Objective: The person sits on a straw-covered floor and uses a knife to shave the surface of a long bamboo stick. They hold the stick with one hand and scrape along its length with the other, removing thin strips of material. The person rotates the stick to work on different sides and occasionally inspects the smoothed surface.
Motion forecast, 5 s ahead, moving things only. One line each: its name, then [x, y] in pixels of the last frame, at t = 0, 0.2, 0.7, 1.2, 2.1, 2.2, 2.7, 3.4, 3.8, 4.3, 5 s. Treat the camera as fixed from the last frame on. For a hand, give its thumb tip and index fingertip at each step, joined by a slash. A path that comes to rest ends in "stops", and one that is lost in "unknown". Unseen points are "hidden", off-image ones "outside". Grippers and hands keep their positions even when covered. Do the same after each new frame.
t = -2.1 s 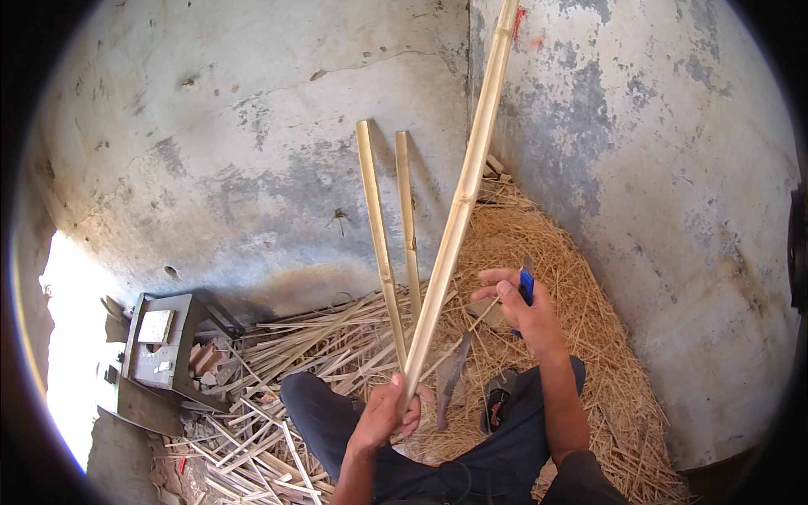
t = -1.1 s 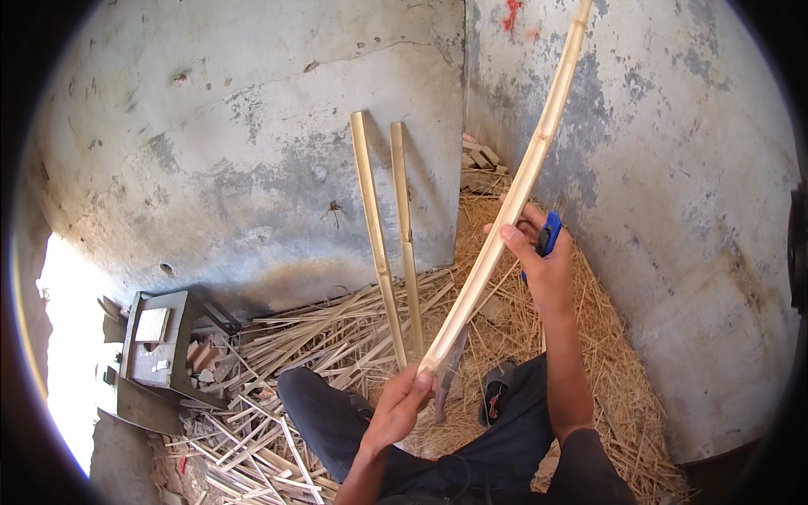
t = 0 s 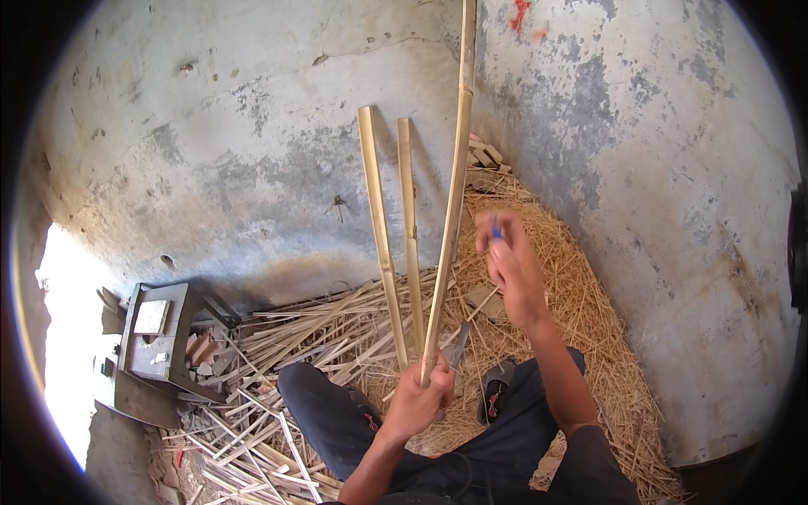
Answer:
long bamboo stick: [456, 192] [451, 196] [450, 195] [450, 196] [449, 190] [450, 187] [450, 189] [471, 190] [468, 194] [490, 205] [502, 225]
blue-handled knife: [496, 236] [468, 336] [444, 370] [443, 367] [445, 372] [447, 365] [439, 359] [492, 285] [481, 300] [499, 281] [574, 184]
left hand: [443, 370]/[437, 380] [444, 381]/[437, 380] [444, 375]/[445, 376] [432, 366]/[444, 380] [439, 379]/[440, 373] [435, 380]/[442, 378] [425, 359]/[442, 381] [432, 368]/[438, 387] [429, 373]/[434, 393] [420, 394]/[419, 414] [399, 427]/[395, 438]
right hand: [483, 248]/[481, 226] [463, 343]/[466, 318] [447, 380]/[451, 359] [444, 378]/[449, 352] [442, 383]/[447, 358] [443, 379]/[447, 355] [439, 370]/[444, 348] [476, 292]/[492, 276] [467, 311]/[482, 294] [484, 291]/[500, 272] [572, 188]/[570, 190]

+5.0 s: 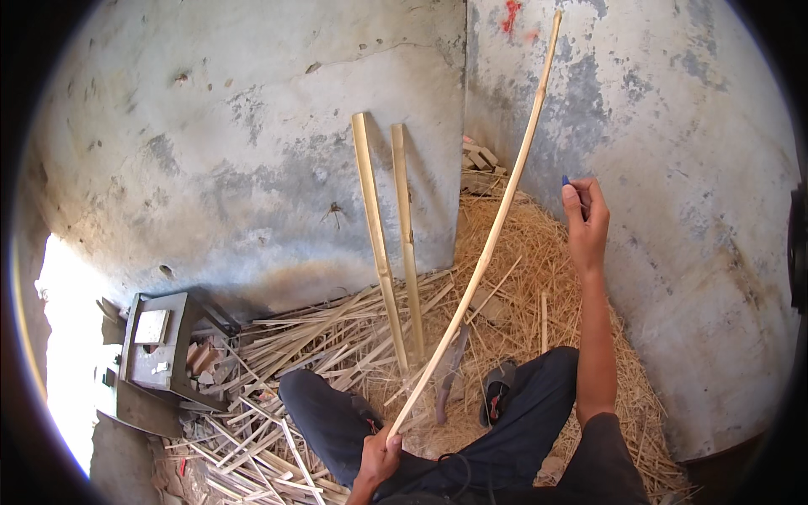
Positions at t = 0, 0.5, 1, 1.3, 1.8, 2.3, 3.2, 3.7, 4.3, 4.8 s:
long bamboo stick: [497, 227] [463, 208] [462, 203] [478, 201] [497, 207] [472, 187] [464, 192] [437, 196] [466, 198] [480, 193]
blue-handled knife: [567, 184] [491, 303] [497, 315] [475, 317] [470, 320] [533, 296] [455, 359] [443, 377] [436, 376] [442, 369]
left hand: [400, 430]/[397, 441] [407, 399]/[399, 403] [418, 386]/[402, 389] [424, 384]/[405, 390] [413, 365]/[406, 365] [413, 365]/[420, 378] [400, 372]/[440, 368] [407, 403]/[409, 344] [416, 387]/[413, 351] [459, 377]/[417, 351]
right hand: [565, 188]/[563, 191] [455, 314]/[454, 289] [465, 332]/[465, 321] [441, 331]/[442, 320] [435, 325]/[438, 319] [498, 298]/[498, 302] [448, 371]/[458, 343] [437, 391]/[447, 368] [429, 390]/[441, 366] [436, 380]/[447, 358]

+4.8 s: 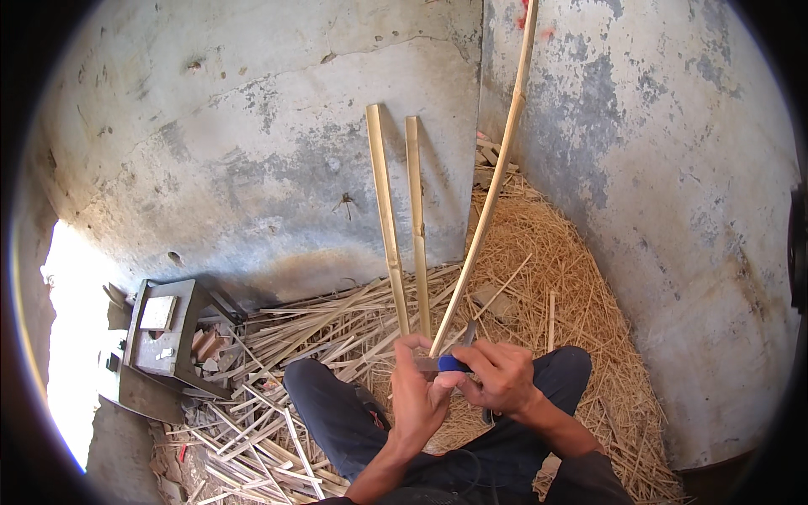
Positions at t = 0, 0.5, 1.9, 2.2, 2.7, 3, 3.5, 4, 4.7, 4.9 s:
long bamboo stick: [495, 187] [506, 187] [485, 196] [500, 190] [522, 187] [528, 191] [536, 218] [493, 230] [485, 193] [488, 187]
blue-handled knife: [449, 364] [454, 358] [458, 366] [449, 366] [454, 361] [460, 353] [517, 289] [500, 260] [477, 265] [471, 281]
left hand: [467, 372]/[426, 345] [467, 363]/[430, 343] [471, 371]/[427, 345] [470, 369]/[420, 342] [472, 369]/[420, 340] [472, 371]/[423, 342] [442, 380]/[435, 378] [410, 400]/[406, 402] [400, 402]/[399, 397] [418, 379]/[405, 361]
right hand: [444, 375]/[455, 352] [446, 369]/[462, 345] [449, 379]/[460, 358] [445, 376]/[454, 358] [447, 371]/[460, 351] [453, 358]/[468, 341] [501, 295]/[514, 286] [492, 263]/[504, 256] [466, 273]/[481, 259] [459, 290]/[478, 272]

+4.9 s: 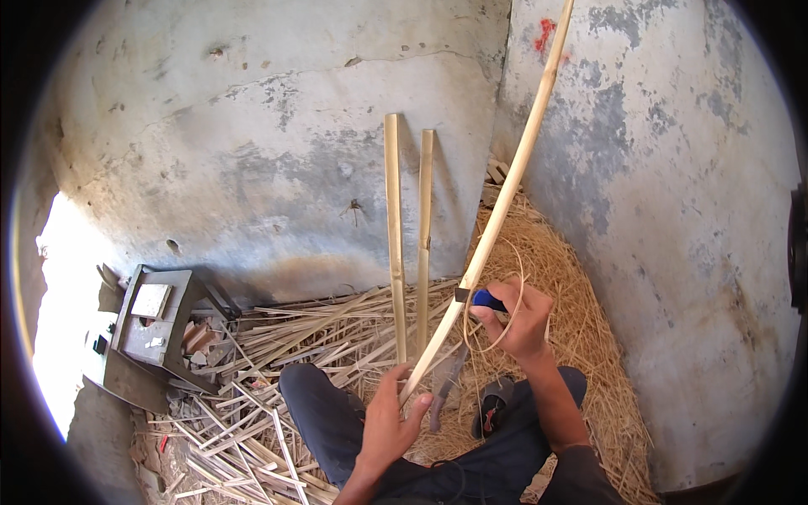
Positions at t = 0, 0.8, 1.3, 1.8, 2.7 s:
long bamboo stick: [502, 207] [512, 209] [514, 220] [513, 219] [501, 267]
blue-handled knife: [482, 298] [489, 320] [488, 324] [488, 321] [571, 261]
left hand: [420, 391]/[408, 372] [424, 402]/[435, 411] [417, 405]/[430, 420] [415, 408]/[423, 418] [393, 430]/[394, 434]
right hand: [470, 307]/[489, 290] [477, 327]/[496, 314] [476, 331]/[498, 316] [476, 330]/[498, 314] [563, 257]/[564, 259]

